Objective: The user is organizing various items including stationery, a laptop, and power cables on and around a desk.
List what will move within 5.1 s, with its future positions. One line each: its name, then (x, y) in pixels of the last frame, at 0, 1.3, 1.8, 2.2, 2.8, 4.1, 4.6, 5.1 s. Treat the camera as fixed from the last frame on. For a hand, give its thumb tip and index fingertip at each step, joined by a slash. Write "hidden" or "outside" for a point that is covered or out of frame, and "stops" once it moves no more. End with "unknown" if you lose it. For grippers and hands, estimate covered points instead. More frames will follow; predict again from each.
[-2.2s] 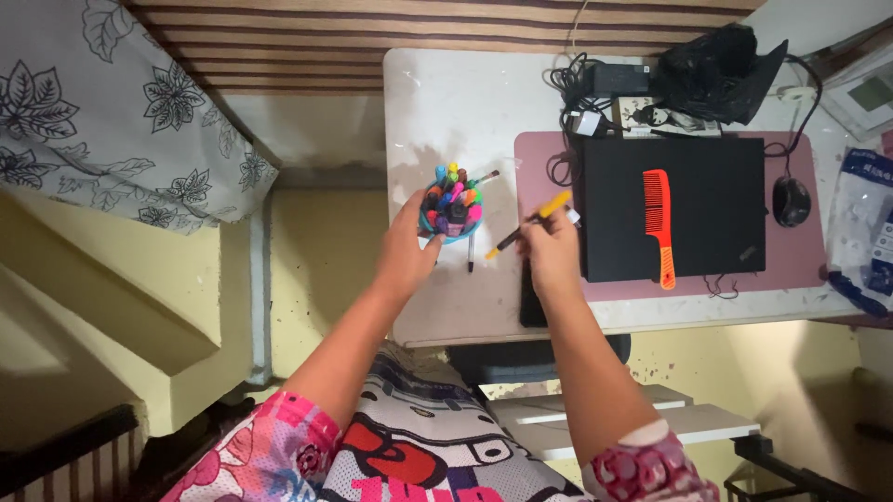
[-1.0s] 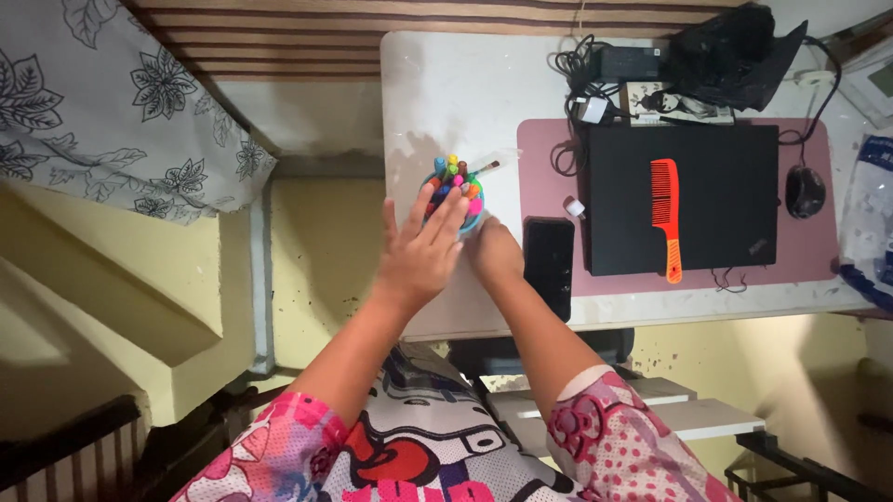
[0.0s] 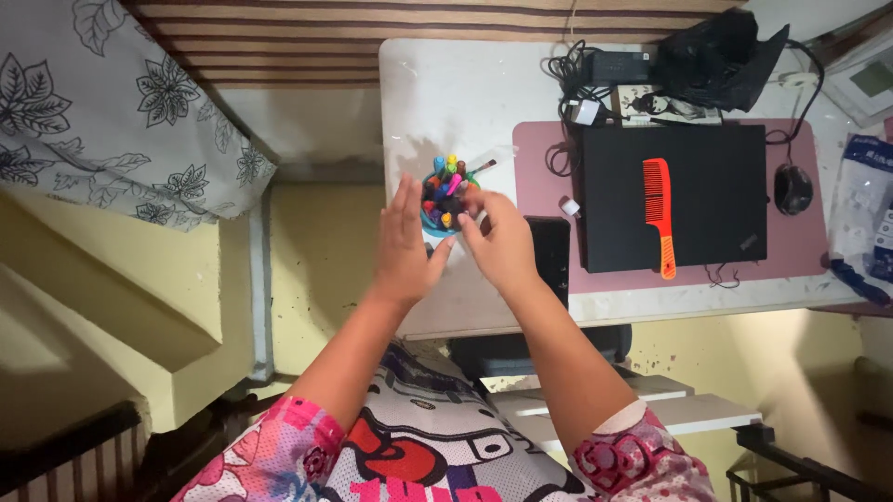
small white-capped bottle: (569, 206) hidden (562, 209) (490, 214) (473, 218) (465, 221) stops
small black stick-shaped item: hidden hidden hidden hidden (424, 255) (416, 181) (492, 205) (467, 204)
left hand: (450, 240)/(415, 182) (460, 267)/(441, 213) (452, 267)/(437, 221) (443, 233)/(418, 196) (425, 250)/(418, 229) (419, 186)/(411, 172) (459, 205)/(457, 180) (452, 231)/(449, 214)
right hand: (460, 219)/(464, 203) (568, 214)/(568, 198) (556, 216)/(569, 202) (486, 228)/(492, 206) (479, 240)/(475, 218) (464, 254)/(482, 198) (490, 216)/(498, 196) (471, 214)/(469, 193)

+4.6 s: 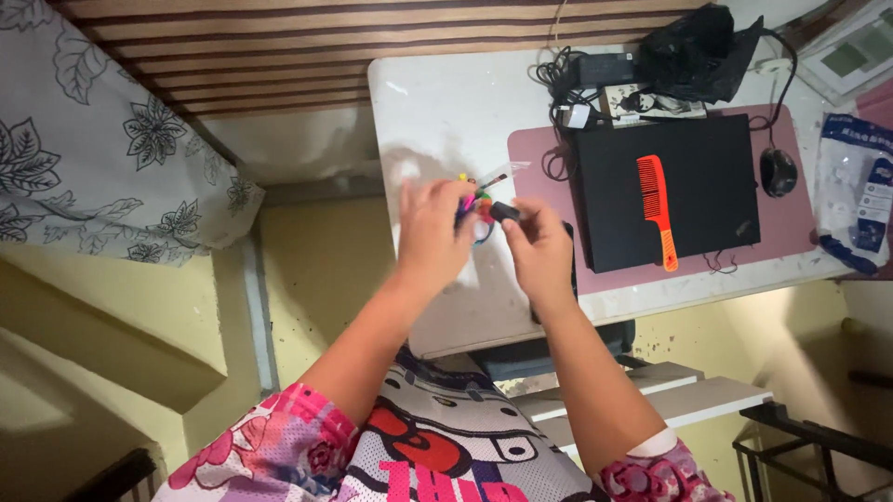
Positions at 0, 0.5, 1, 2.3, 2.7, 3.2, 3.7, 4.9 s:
teal cup of colored markers: (474, 215) (463, 212) (466, 215) (457, 214) (464, 220) (577, 271) (839, 439) outside
small black stick-shaped item: (505, 212) (482, 214) hidden hidden hidden hidden hidden hidden
left hand: (475, 216)/(472, 192) (469, 242)/(465, 225) (473, 251)/(469, 212) (441, 229)/(433, 201) (448, 221)/(453, 197) (547, 273)/(566, 243) (817, 439)/(827, 416) outside
right hand: (504, 223)/(510, 202) (486, 223)/(483, 203) (474, 224)/(485, 214) (488, 228)/(469, 211) (499, 242)/(484, 211) (622, 309)/(636, 272) (858, 499)/outside outside

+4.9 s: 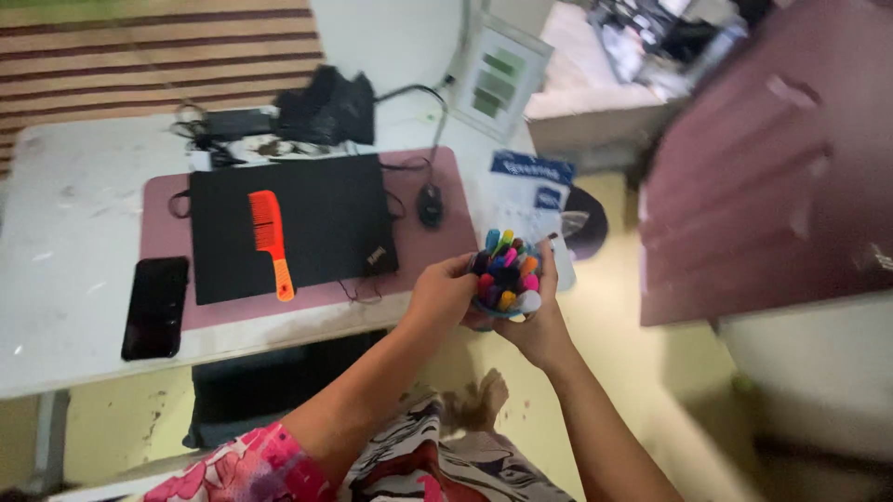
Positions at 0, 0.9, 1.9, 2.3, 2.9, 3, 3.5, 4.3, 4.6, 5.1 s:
teal cup of colored markers: (504, 280) (512, 153) (467, 131) (438, 115) (425, 98) (425, 102) stops
black and white power cables: (442, 114) (446, 129) (407, 127) (414, 138) (405, 147) (405, 149) (408, 148) (417, 159) (405, 166) (452, 150)
black plastic bag: (326, 110) (326, 110) (326, 110) (326, 110) (326, 110) (326, 110) (326, 110) (326, 110) (326, 110) (329, 131)
left hand: (478, 279)/(495, 260) (448, 147)/(437, 153) (417, 133)/(409, 132) (423, 147)/(417, 147) (413, 156)/(410, 156) (413, 156)/(410, 158) (416, 156)/(411, 157) (421, 215)/(419, 199) (364, 170)/(359, 162) (363, 152)/(352, 149)
right hand: (493, 323)/(548, 243) (508, 177)/(541, 117) (462, 155)/(487, 107) (431, 133)/(447, 98) (415, 118)/(438, 73) (416, 124)/(436, 80) (448, 144)/(442, 129) (425, 144)/(420, 138) (414, 172)/(410, 171) (458, 167)/(452, 158)

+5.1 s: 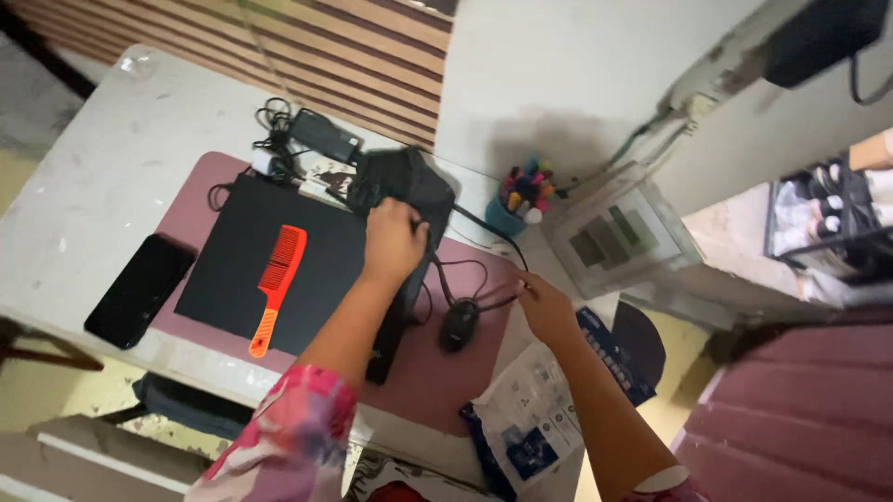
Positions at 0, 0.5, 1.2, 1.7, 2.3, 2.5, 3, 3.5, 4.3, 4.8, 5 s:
black plastic bag: (403, 191) (389, 263) (481, 384) (487, 438) outside outside outside outside outside outside outside
blue and white plastic package: (544, 404) (538, 404) (533, 387) (529, 394) outside outside outside outside outside outside outside
left hand: (426, 231)/(416, 221) (391, 291)/(393, 268) (454, 443)/(467, 425) outside/(522, 501) outside outside outside outside unknown
right hand: (519, 292)/(519, 275) (583, 350)/(585, 335) (555, 422)/(547, 402) (538, 468)/(523, 446) outside outside outside outside outside outside outside

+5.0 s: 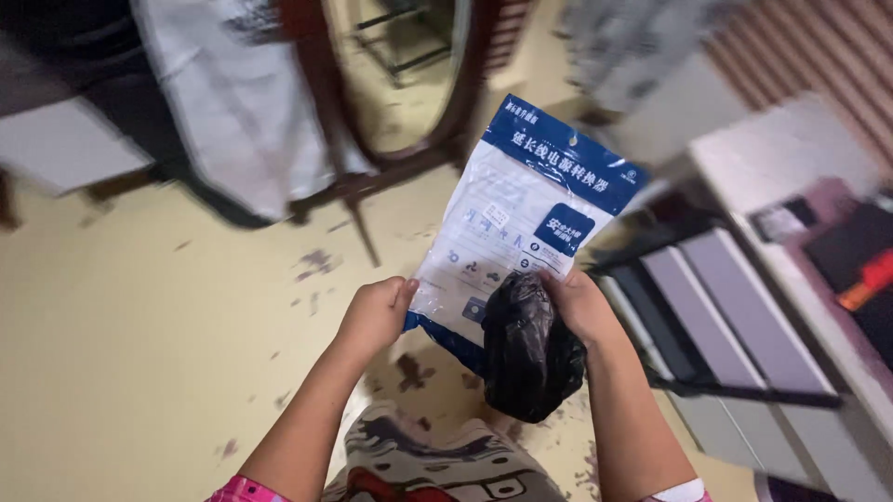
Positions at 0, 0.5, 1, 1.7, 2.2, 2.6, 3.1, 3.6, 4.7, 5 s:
black plastic bag: (532, 346) (640, 304) (519, 292) (259, 342) (79, 267) outside outside outside outside outside
blue and white plastic package: (516, 230) (656, 193) (498, 179) (144, 308) outside outside outside outside outside outside
left hand: (415, 283)/(406, 303) (556, 221)/(566, 239) (415, 263)/(398, 264) (58, 394)/(99, 384) outside outside outside outside outside outside
right hand: (539, 274)/(525, 275) (669, 241)/(651, 244) (524, 226)/(508, 222) (179, 268)/(197, 297) outside outside outside outside outside outside

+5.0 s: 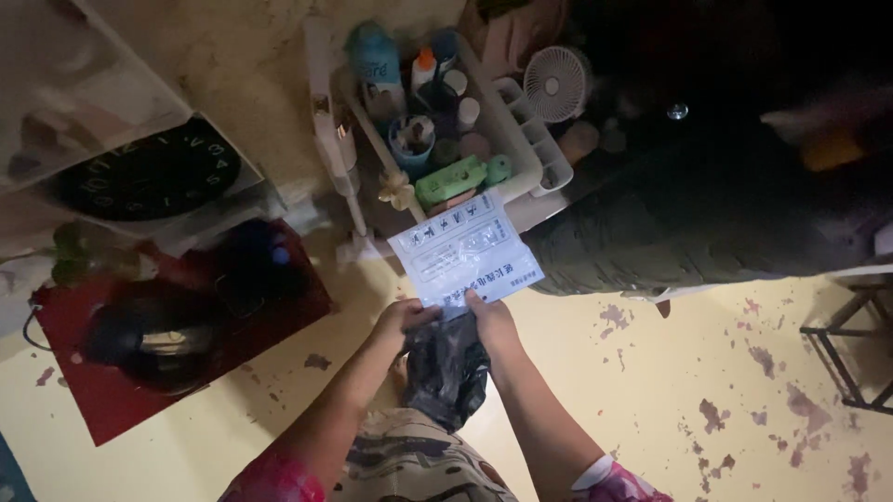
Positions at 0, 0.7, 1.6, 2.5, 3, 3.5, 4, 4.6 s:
black plastic bag: (446, 370) (425, 375) outside (84, 376) outside outside outside outside
blue and white plastic package: (465, 252) (411, 272) (50, 421) (103, 295) (18, 311) (18, 311) (18, 311) hidden
left hand: (433, 309)/(435, 312) (306, 344)/(318, 346) (46, 462)/(69, 467) outside outside outside outside outside
right hand: (469, 292)/(458, 298) (424, 305)/(416, 305) (64, 472)/(69, 474) (117, 343)/(106, 342) (40, 381)/(30, 386) outside outside outside

